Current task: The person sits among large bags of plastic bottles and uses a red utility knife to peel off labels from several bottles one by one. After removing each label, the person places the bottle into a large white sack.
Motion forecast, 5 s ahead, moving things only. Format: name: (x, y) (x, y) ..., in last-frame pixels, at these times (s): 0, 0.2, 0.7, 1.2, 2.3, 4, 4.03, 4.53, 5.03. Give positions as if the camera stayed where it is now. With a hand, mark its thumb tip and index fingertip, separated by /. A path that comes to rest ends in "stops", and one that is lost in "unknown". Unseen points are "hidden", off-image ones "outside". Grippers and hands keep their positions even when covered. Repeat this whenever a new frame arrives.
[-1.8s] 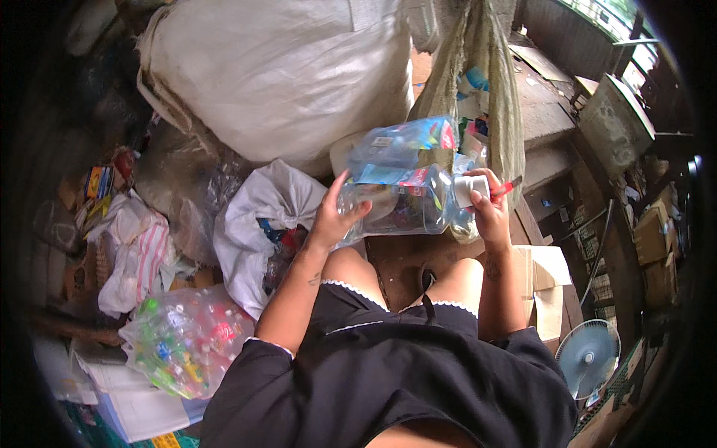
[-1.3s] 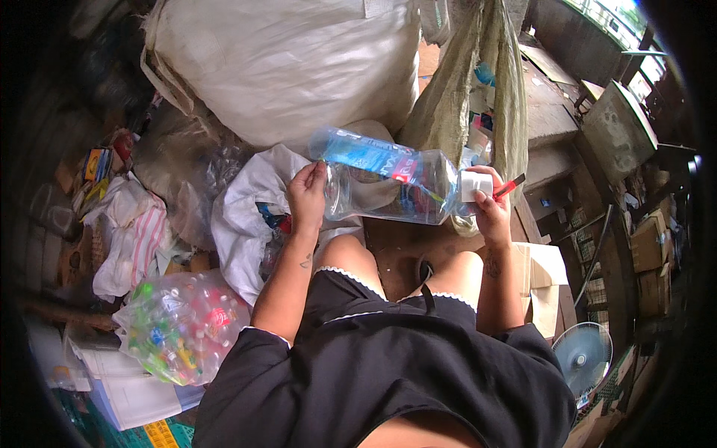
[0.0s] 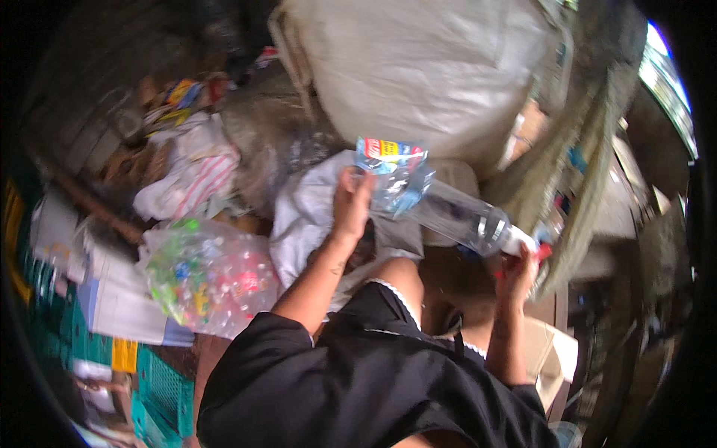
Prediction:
large clear plastic bottle: (448, 213) (431, 201) (350, 196) (344, 198) (355, 212) (465, 216) (478, 221) (582, 294) (574, 282)
blue printed bottle label: (392, 174) (339, 158) (330, 218) (315, 208) (301, 186) (302, 200) (306, 195) (593, 188) (484, 200)
red utility knife: (538, 254) (515, 261) (428, 271) (416, 271) (430, 272) (505, 293) (512, 300) (554, 366) (554, 356)
white bottle cap: (518, 241) (495, 238) (407, 252) (396, 254) (417, 262) (488, 278) (498, 285) (556, 345) (554, 336)
left hand: (367, 174)/(366, 176) (355, 174)/(354, 174) (286, 174)/(296, 171) (287, 172)/(293, 178) (266, 174)/(274, 182) (294, 166)/(293, 172) (295, 160)/(296, 164) (610, 213)/(604, 213) (495, 175)/(488, 173)
right hand: (523, 244)/(518, 243) (502, 246)/(502, 225) (397, 265)/(414, 238) (386, 267)/(405, 243) (433, 251)/(417, 261) (489, 288)/(494, 274) (498, 293)/(503, 280) (555, 350)/(558, 348) (552, 337)/(555, 337)

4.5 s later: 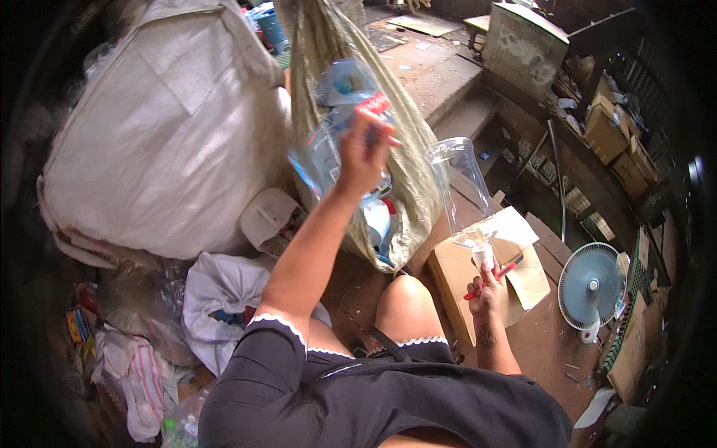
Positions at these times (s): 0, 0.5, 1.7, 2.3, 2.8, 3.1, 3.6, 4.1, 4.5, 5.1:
large clear plastic bottle: (463, 193) (443, 190) (329, 297) (285, 313) (281, 315) (271, 318) (202, 353) (212, 313) (238, 309) (230, 308)
blue printed bottle label: (342, 129) (312, 197) (357, 217) (357, 217) hidden hidden hidden hidden hidden hidden
red utility knife: (500, 273) (491, 267) (430, 249) (359, 260) (363, 251) (358, 249) (317, 248) (251, 309) (269, 306) (265, 306)
white bottle cap: (483, 256) (473, 252) (402, 266) (339, 278) (341, 268) (338, 263) (305, 259) hidden hidden hidden
left hand: (389, 128)/(383, 134) (298, 173)/(294, 175) (283, 315)/(271, 290) (242, 325)/(239, 303) (247, 334)/(240, 310) (233, 332)/(231, 313) (195, 391)/(199, 381) (224, 364)/(212, 356) (253, 335)/(244, 314) (230, 331)/(229, 309)
right hand: (485, 264)/(488, 254) (470, 258)/(476, 248) (411, 244)/(407, 258) (341, 285)/(340, 265) (349, 258)/(352, 260) (341, 264)/(340, 251) (302, 251)/(313, 259) (237, 331)/(235, 308) (256, 337)/(257, 315) (251, 333)/(249, 307)

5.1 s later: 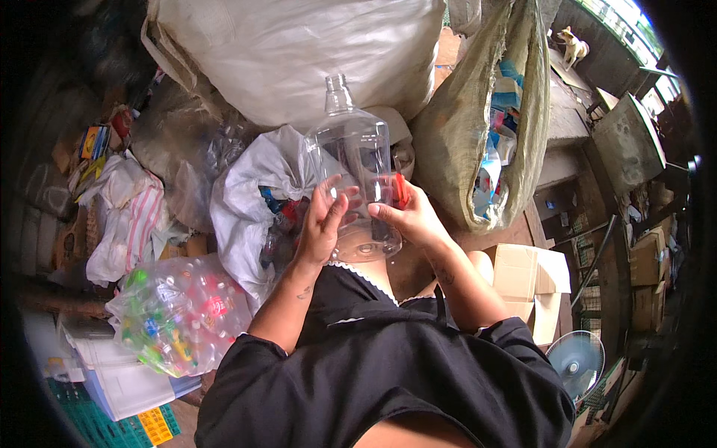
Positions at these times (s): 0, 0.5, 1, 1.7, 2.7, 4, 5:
large clear plastic bottle: (353, 174) (353, 177) (275, 165) (221, 218) (403, 201) (400, 241) (358, 166)
red utility knife: (400, 190) (405, 182) (418, 186) (407, 209) (481, 201) (464, 239) (399, 200)
left hand: (341, 195)/(337, 177) (344, 195)/(333, 169) (227, 180)/(270, 148) (198, 212)/(263, 152) (360, 286)/(348, 255) (417, 255)/(386, 182) (370, 185)/(330, 142)
right hand: (370, 209)/(371, 184) (371, 211)/(376, 192) (392, 192)/(383, 185) (385, 223)/(383, 215) (420, 244)/(423, 161) (426, 255)/(419, 231) (405, 208)/(406, 223)

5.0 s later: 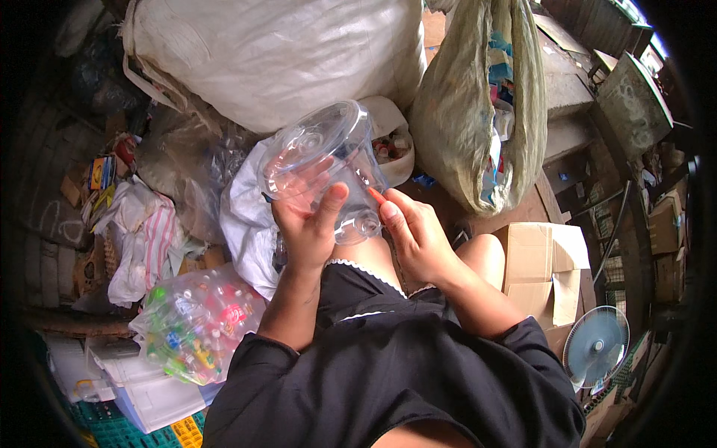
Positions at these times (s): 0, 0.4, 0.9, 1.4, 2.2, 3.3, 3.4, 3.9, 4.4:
large clear plastic bottle: (325, 168) (327, 174) (316, 166) (328, 167) (307, 171) (277, 172) (228, 166) hidden hidden
red utility knife: (376, 196) (377, 206) (383, 194) (375, 201) (354, 203) (371, 208) (387, 214) (450, 214) (437, 226)
left hand: (337, 186)/(297, 148) (318, 179)/(288, 150) (299, 162)/(273, 142) (302, 167)/(281, 146) (283, 172)/(260, 150) (254, 178)/(228, 159) (209, 200)/(171, 171) unknown
right hand: (381, 204)/(388, 218) (383, 213)/(387, 226) (391, 202)/(395, 217) (381, 207)/(389, 218) (361, 212)/(372, 221) (373, 214)/(388, 222) (391, 222)/(402, 228) (453, 214)/(453, 222) (437, 228)/(442, 239)

